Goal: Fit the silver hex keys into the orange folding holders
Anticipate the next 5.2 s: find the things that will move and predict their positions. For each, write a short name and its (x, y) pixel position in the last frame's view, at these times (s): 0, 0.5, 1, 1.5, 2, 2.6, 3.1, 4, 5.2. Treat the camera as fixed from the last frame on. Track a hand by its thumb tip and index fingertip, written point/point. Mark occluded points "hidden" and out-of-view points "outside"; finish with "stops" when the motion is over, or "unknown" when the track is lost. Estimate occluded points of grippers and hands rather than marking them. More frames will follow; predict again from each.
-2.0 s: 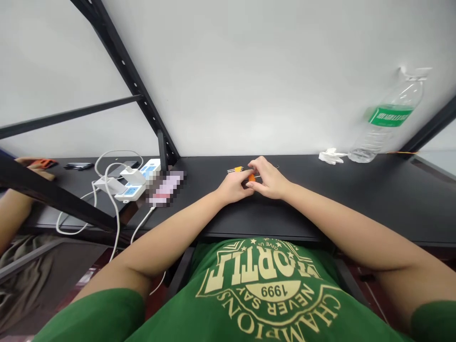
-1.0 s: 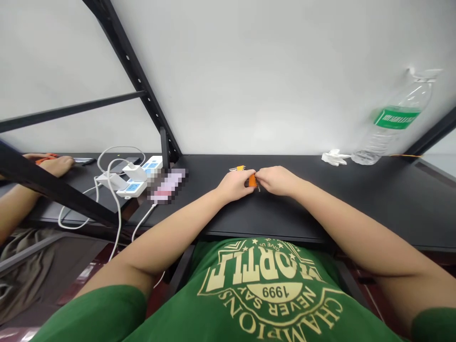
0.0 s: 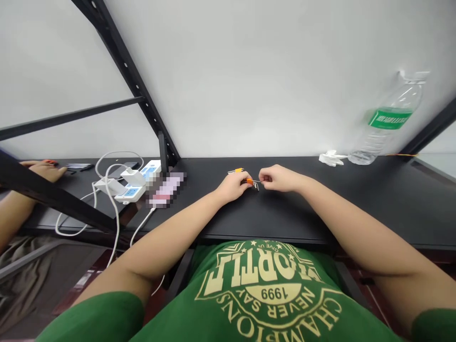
thin silver hex key: hidden hidden hidden hidden hidden hidden hidden (274, 171) (253, 179)
right hand: (267, 186)/(265, 186) (267, 183)/(265, 185) (266, 183)/(265, 187) (267, 183)/(266, 187) (260, 181)/(259, 184) (260, 175)/(256, 177) (261, 175)/(257, 176) (251, 187)/(240, 178) (261, 183)/(260, 185)

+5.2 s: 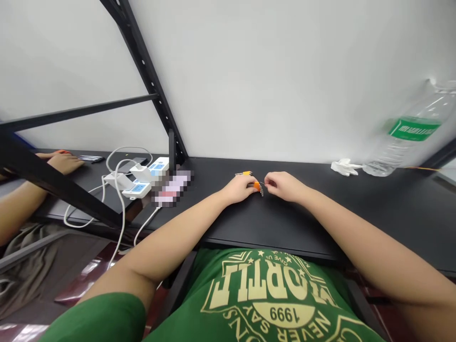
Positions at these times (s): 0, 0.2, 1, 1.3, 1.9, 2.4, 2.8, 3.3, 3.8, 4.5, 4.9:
orange hex key holder: (257, 186) (257, 187) (258, 187) (258, 187) (258, 183) (260, 187) (260, 183) (268, 185) (272, 186) hidden hidden
orange hex key holder: (247, 173) (247, 173) (247, 173) (247, 173) (247, 173) (247, 173) (247, 175) (247, 178) (247, 177) (256, 184) (255, 183)
bunch of silver hex keys: (239, 175) (239, 175) (239, 175) (239, 175) hidden hidden hidden hidden hidden (260, 185) (261, 183)
left hand: (257, 190)/(257, 190) (258, 190)/(257, 191) (259, 191)/(259, 191) (259, 191)/(259, 191) (263, 188)/(258, 188) (262, 190)/(260, 188) (263, 184)/(260, 177) (253, 182)/(255, 178) (248, 185)/(249, 173) (259, 193)/(260, 182) (258, 192)/(259, 181)
right hand: (270, 187)/(269, 189) (269, 187)/(269, 190) (268, 186)/(268, 190) (269, 187)/(268, 190) (264, 183)/(258, 183) (264, 191)/(254, 186) (259, 181)/(260, 182) (269, 185)/(269, 184) (272, 182)/(275, 183) (259, 183)/(263, 179) (262, 182)/(266, 177)

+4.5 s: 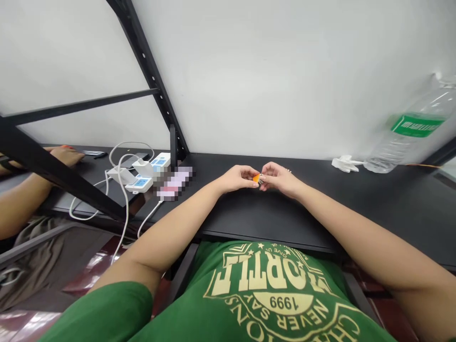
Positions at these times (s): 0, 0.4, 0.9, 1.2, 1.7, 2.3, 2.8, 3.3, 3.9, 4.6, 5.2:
orange hex key holder: (256, 179) (256, 178) (250, 177) (250, 178) (251, 179) (241, 169) (245, 173) (246, 173) (254, 173) (253, 172) (248, 173)
left hand: (259, 187)/(260, 177) (258, 187)/(259, 176) (252, 185)/(252, 175) (254, 186)/(252, 177) (253, 186)/(252, 178) (246, 174)/(243, 170) (249, 178)/(247, 174) (250, 179)/(249, 173) (256, 181)/(256, 169) (255, 182)/(257, 168) (251, 181)/(252, 170)
right hand: (259, 177)/(263, 174) (262, 177)/(266, 172) (263, 174)/(264, 169) (262, 182)/(261, 174) (261, 181)/(264, 174) (264, 181)/(268, 176) (272, 179)/(268, 182) (270, 187)/(268, 182) (263, 180)/(260, 178) (261, 175)/(267, 179) (265, 188)/(274, 190)

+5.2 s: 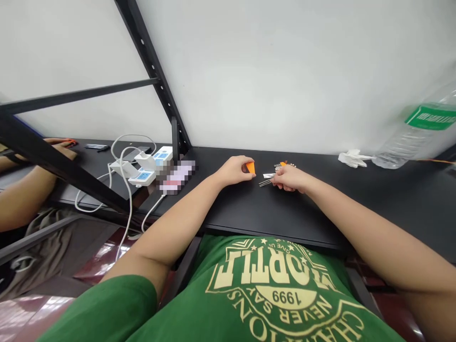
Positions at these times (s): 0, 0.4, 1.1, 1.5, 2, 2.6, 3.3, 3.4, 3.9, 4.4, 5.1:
orange hex key holder: (251, 167) (252, 168) (252, 169) (252, 170) (256, 168) (257, 168) (256, 167) (256, 168) (263, 172) (258, 163) (255, 163)
silver hex key: hidden hidden hidden hidden (272, 179) (277, 171) (267, 166) (267, 166) (267, 171) hidden hidden
left hand: (254, 176)/(255, 164) (254, 177)/(256, 165) (255, 178)/(256, 166) (255, 178)/(256, 166) (258, 175)/(261, 167) (255, 173)/(262, 167) (255, 167)/(261, 166) (255, 168)/(261, 167) (262, 175)/(267, 171) (261, 167)/(261, 162) (259, 170)/(259, 161)
right hand: (268, 183)/(277, 185) (272, 183)/(281, 187) (272, 183)/(273, 184) (273, 184)/(274, 185) (283, 185)/(283, 184) (286, 176)/(284, 175) (276, 167)/(271, 169) (276, 167)/(271, 168) (272, 171)/(263, 169) (275, 177)/(273, 179) (276, 166)/(271, 167)

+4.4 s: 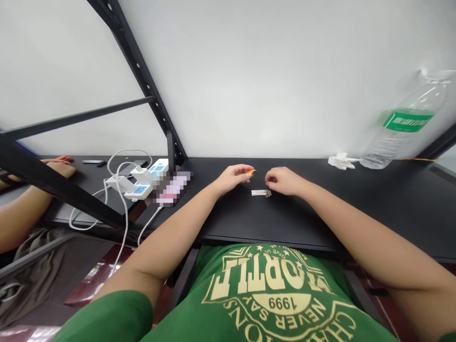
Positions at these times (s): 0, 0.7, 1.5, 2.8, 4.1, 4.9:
silver hex key: hidden hidden hidden hidden (266, 189) (259, 175)
right hand: (268, 184)/(267, 186) (269, 173)/(264, 175) (268, 172)/(260, 176) (268, 174)/(261, 177) (277, 192)/(277, 191) (268, 175)/(263, 178)

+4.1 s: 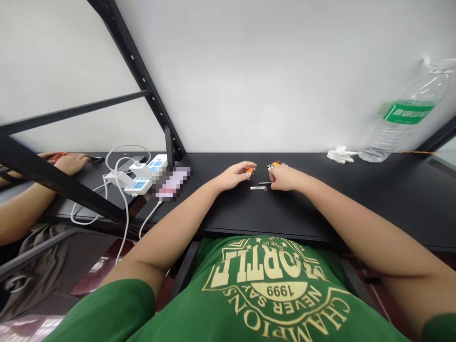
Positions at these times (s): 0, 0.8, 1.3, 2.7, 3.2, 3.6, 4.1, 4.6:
silver hex key: (265, 183) (258, 168) (258, 172) hidden hidden hidden hidden hidden
silver hex key: hidden hidden hidden hidden (265, 181) (258, 172) (258, 169) (257, 173)
right hand: (276, 186)/(275, 184) (266, 169)/(262, 172) (264, 172)/(259, 174) (266, 188)/(267, 186) (275, 188)/(275, 187) (268, 172)/(263, 174) (267, 168)/(260, 171) (261, 174)/(254, 174)

